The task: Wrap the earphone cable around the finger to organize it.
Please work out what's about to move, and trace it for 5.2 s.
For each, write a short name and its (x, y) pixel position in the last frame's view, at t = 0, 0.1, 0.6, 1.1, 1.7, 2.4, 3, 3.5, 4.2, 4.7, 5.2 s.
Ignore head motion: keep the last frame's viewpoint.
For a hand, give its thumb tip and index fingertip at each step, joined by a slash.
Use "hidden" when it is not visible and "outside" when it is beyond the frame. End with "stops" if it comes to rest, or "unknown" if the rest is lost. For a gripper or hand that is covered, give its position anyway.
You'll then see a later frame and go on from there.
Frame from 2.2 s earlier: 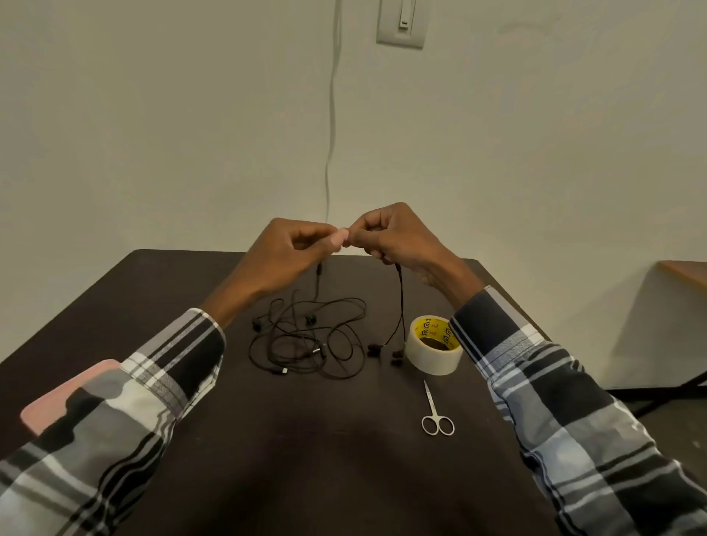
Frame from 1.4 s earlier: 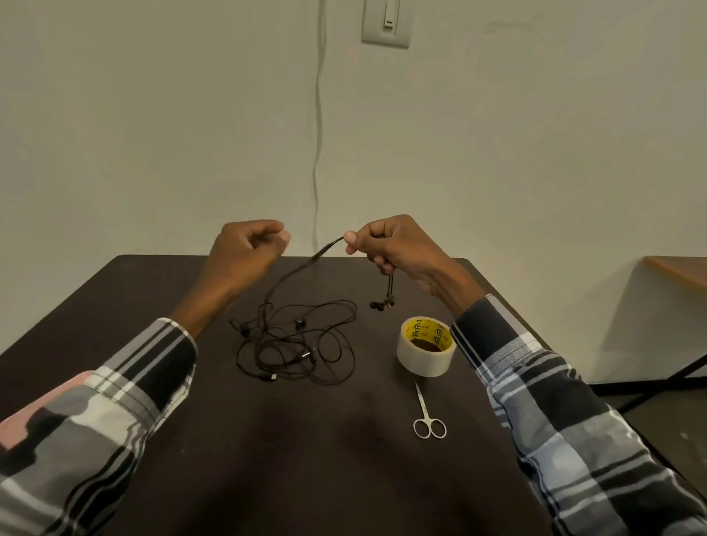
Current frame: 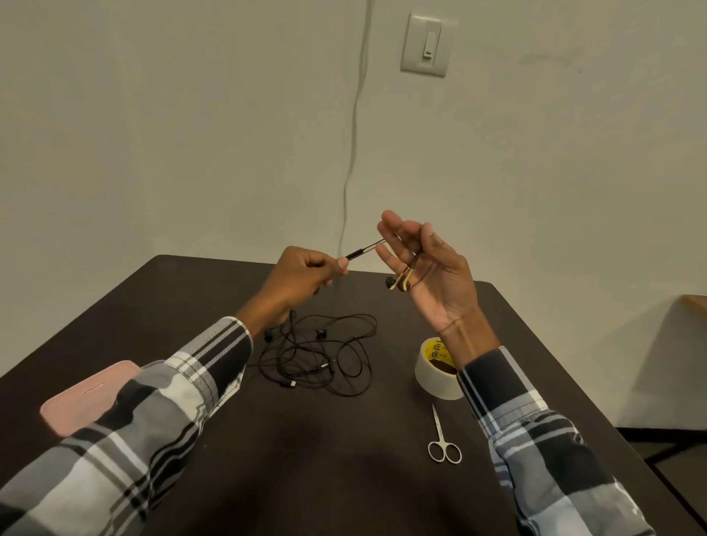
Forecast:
black earphones with gold accents: (392, 260) (395, 260) (379, 284) (372, 288) (391, 273) (395, 270) (379, 288) (364, 307) (376, 264) (359, 286) (360, 285)
left hand: (347, 258)/(347, 269) (350, 266)/(352, 278) (361, 280)/(357, 295) (369, 267)/(358, 282) (358, 241)/(352, 258) (353, 277)/(347, 292) (369, 291)/(361, 304) (359, 251)/(335, 272) (358, 276)/(355, 297) (348, 258)/(339, 277) (351, 229)/(340, 252)
right hand: (419, 226)/(397, 226) (425, 224)/(405, 219) (365, 263)/(356, 278) (355, 281)/(359, 299) (397, 246)/(384, 259) (411, 234)/(397, 232) (366, 266)/(355, 281) (356, 290)/(344, 301) (393, 225)/(377, 222) (348, 272)/(341, 284) (355, 260)/(345, 270)

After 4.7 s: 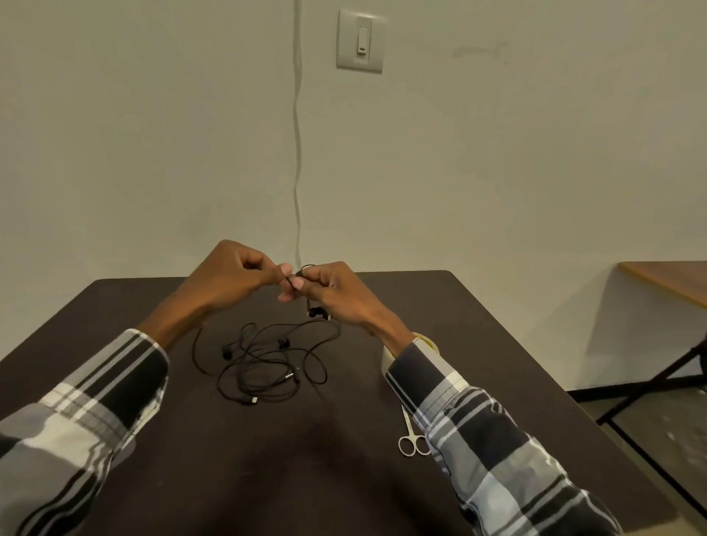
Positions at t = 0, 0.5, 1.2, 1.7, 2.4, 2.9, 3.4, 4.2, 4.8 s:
black earphones with gold accents: (309, 292) (308, 291) (322, 249) (314, 296) (317, 290) (318, 275) (314, 305) (304, 301) (307, 307)
left hand: (293, 264)/(286, 284) (292, 234)/(285, 259) (309, 279)/(301, 297) (302, 276)/(292, 296) (299, 238)/(292, 266) (303, 303)/(296, 323) (286, 285)/(275, 297) (289, 263)/(291, 270) (298, 275)/(304, 270)
right hand: (297, 278)/(291, 291) (300, 266)/(289, 277) (334, 212)/(316, 210) (297, 278)/(287, 294) (318, 262)/(306, 271) (326, 239)/(309, 241) (300, 281)/(292, 294) (296, 277)/(291, 294) (302, 284)/(300, 295)

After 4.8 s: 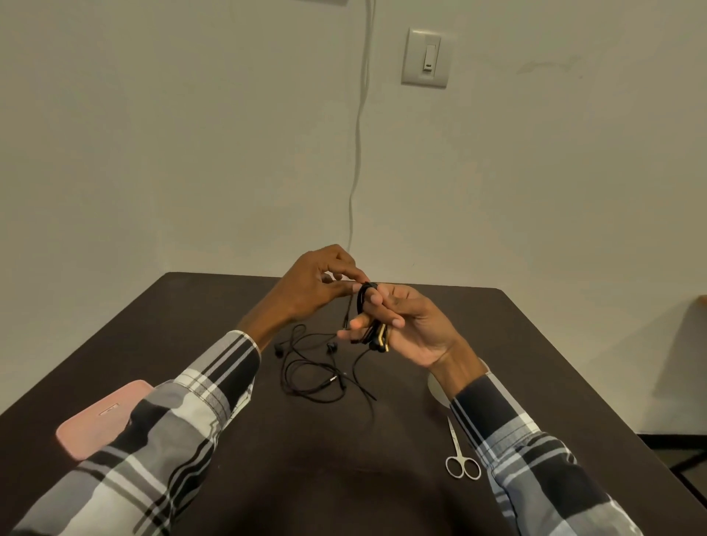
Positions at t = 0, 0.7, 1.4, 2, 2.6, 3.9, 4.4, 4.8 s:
black earphones with gold accents: (370, 315) (370, 319) (359, 330) (353, 338) (363, 336) (361, 350) (354, 401) (345, 442)
left hand: (361, 282)/(368, 279) (359, 305)/(368, 303) (349, 328)/(353, 313) (335, 331)/(334, 324) (344, 351)/(351, 317) (346, 329)/(339, 324) (337, 373)/(340, 361) (329, 413)/(335, 400)
right hand: (370, 292)/(367, 303) (373, 297)/(372, 306) (370, 303)/(350, 314) (355, 311)/(342, 322) (367, 304)/(351, 318) (364, 311)/(351, 327) (358, 362)/(354, 364) (360, 411)/(363, 407)

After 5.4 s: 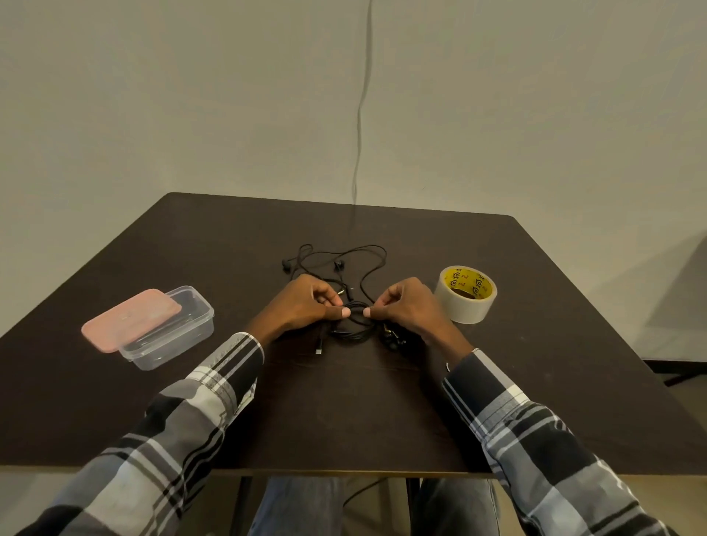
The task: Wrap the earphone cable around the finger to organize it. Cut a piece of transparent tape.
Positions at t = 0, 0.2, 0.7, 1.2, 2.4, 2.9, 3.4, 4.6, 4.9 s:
roll of transparent tape with yellow core: (466, 294) (466, 294) (465, 294) (465, 292) (451, 282) (428, 278) (413, 271) stops
left hand: (349, 313)/(342, 310) (345, 294)/(340, 303) (428, 308)/(424, 283) (433, 298)/(445, 266) (422, 280)/(419, 282) (397, 264)/(401, 268) (396, 240)/(387, 243) (406, 220)/(400, 222) (411, 222)/(404, 224)
right hand: (364, 311)/(375, 314) (378, 287)/(390, 297) (464, 284)/(464, 278) (460, 310)/(460, 297) (446, 281)/(449, 279) (422, 263)/(425, 267) (419, 241)/(411, 253) (407, 248)/(410, 267) (442, 271)/(452, 293)

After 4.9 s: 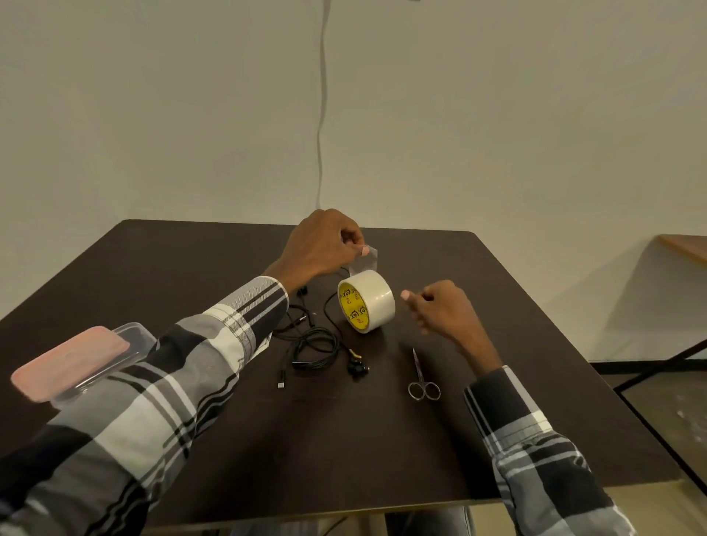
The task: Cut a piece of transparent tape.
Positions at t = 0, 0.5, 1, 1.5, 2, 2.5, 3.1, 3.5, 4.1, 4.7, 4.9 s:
roll of transparent tape with yellow core: (366, 302) (352, 298) (353, 300) (347, 297) stops
small silver scissors: (421, 379) (428, 378) (407, 341) (395, 326) (397, 326) (407, 331) (391, 324) (399, 294) (382, 313) (384, 273) (389, 270)
left hand: (367, 246)/(360, 248) (361, 249)/(352, 251) (355, 248)/(348, 251) (357, 247)/(345, 252) (356, 248)/(345, 251) (361, 248)/(350, 251) (359, 249)/(348, 250) (355, 248)/(349, 245) (337, 237)/(328, 244) (367, 237)/(363, 236) (366, 239)/(363, 237)
right hand: (402, 292)/(414, 314) (407, 346)/(417, 337) (375, 317)/(391, 308) (399, 331)/(410, 320) (395, 333)/(407, 323) (394, 341)/(413, 338) (392, 337)/(395, 329) (394, 308)/(398, 305) (383, 312)/(380, 311) (379, 297)/(390, 284) (385, 292)/(397, 279)

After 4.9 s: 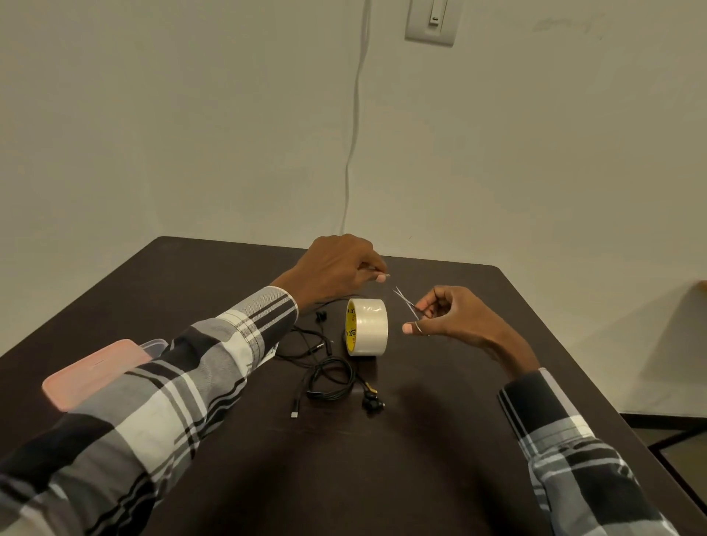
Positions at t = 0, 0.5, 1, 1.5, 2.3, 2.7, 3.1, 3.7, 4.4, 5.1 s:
roll of transparent tape with yellow core: (367, 327) (367, 330) (370, 331) (368, 333) (376, 338) stops
left hand: (388, 272)/(386, 270) (391, 275)/(389, 274) (392, 277)/(392, 275) (392, 279)/(393, 278) (393, 280)/(394, 277) (397, 284)/(396, 283) (396, 282)/(397, 282) (399, 284)/(397, 283) (400, 285)/(399, 285) (398, 254)/(403, 248)
right hand: (405, 327)/(417, 313) (410, 322)/(419, 310) (410, 321)/(419, 308) (412, 326)/(422, 312) (414, 325)/(424, 311) (414, 329)/(425, 315) (423, 331)/(432, 314) (414, 328)/(424, 311) (409, 328)/(420, 316) (410, 332)/(420, 321)

